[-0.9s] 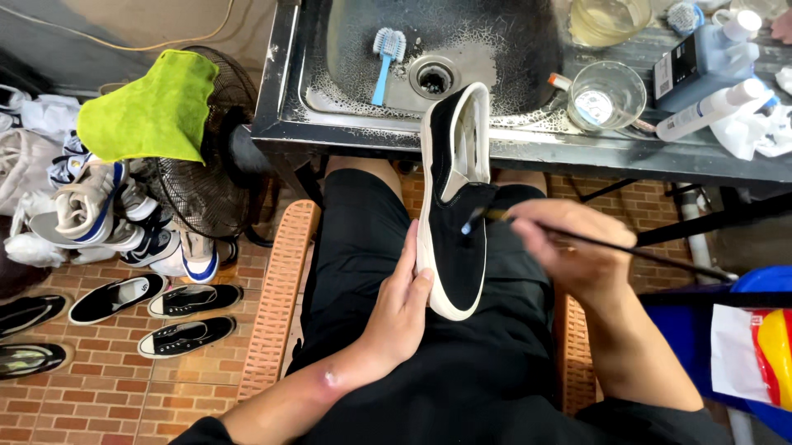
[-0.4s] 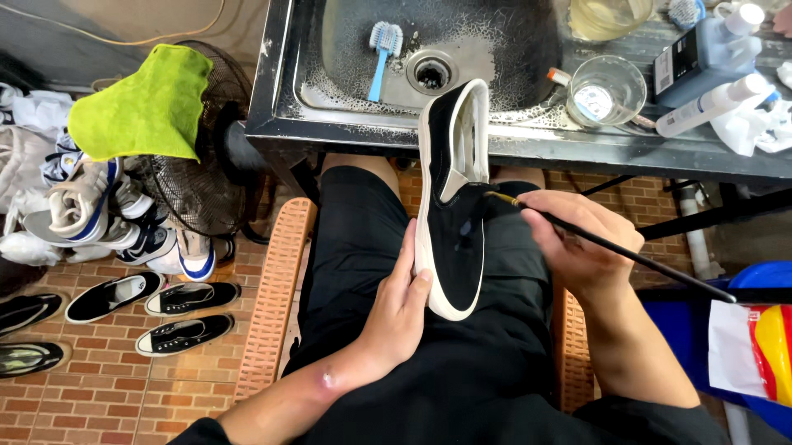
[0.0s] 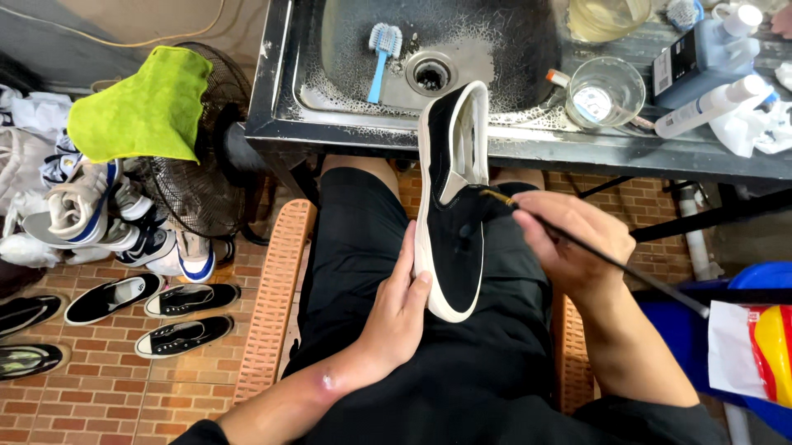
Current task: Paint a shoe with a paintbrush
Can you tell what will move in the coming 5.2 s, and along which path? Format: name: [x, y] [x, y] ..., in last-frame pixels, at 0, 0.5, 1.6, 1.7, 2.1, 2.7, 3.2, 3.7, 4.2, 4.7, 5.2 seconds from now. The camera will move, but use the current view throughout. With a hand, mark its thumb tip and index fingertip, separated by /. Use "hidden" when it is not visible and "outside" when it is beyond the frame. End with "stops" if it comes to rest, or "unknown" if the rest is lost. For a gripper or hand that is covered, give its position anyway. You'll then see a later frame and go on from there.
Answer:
long black paintbrush: [589, 250] [555, 288] [552, 281] [568, 253] [560, 255] [547, 277] [553, 273] [585, 255] [604, 261] [607, 255] [536, 278]
right hand: [510, 217]/[516, 211] [482, 265]/[488, 253] [476, 264]/[478, 249] [486, 233]/[490, 222] [485, 228]/[489, 223] [476, 249]/[480, 240] [484, 237]/[491, 226] [506, 222]/[512, 218] [523, 225]/[530, 223] [526, 221]/[531, 218] [470, 251]/[477, 241]

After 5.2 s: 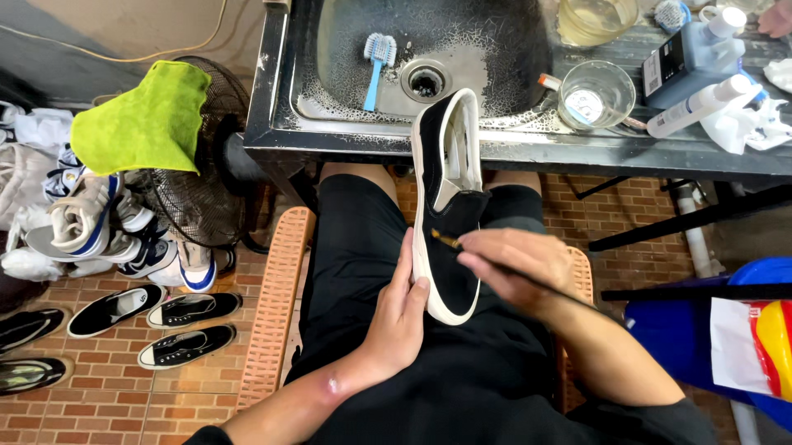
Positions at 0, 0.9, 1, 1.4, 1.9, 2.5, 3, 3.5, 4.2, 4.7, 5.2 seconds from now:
black slip-on shoe with white sole: [447, 208] [447, 209] [448, 208] [442, 206] [391, 173] [385, 167] [386, 168] [385, 170] [378, 168] outside [26, 422]
long black paintbrush: [530, 277] [548, 267] [571, 258] [606, 225] [619, 231] [529, 203] [492, 201] [491, 214] [642, 204] [536, 178] [500, 169]
left hand: [421, 279]/[409, 231] [419, 278]/[408, 232] [420, 277]/[408, 232] [399, 269]/[398, 230] [335, 263]/[336, 205] [396, 242]/[342, 196] [398, 246]/[335, 194] [397, 250]/[329, 198] [313, 229]/[335, 199] outside outside
right hand: [465, 252]/[470, 242] [484, 233]/[489, 226] [508, 209]/[514, 207] [535, 197]/[534, 195] [560, 194]/[566, 187] [463, 179]/[459, 178] [433, 206]/[433, 205] [419, 215]/[419, 214] [553, 176]/[549, 171] unknown

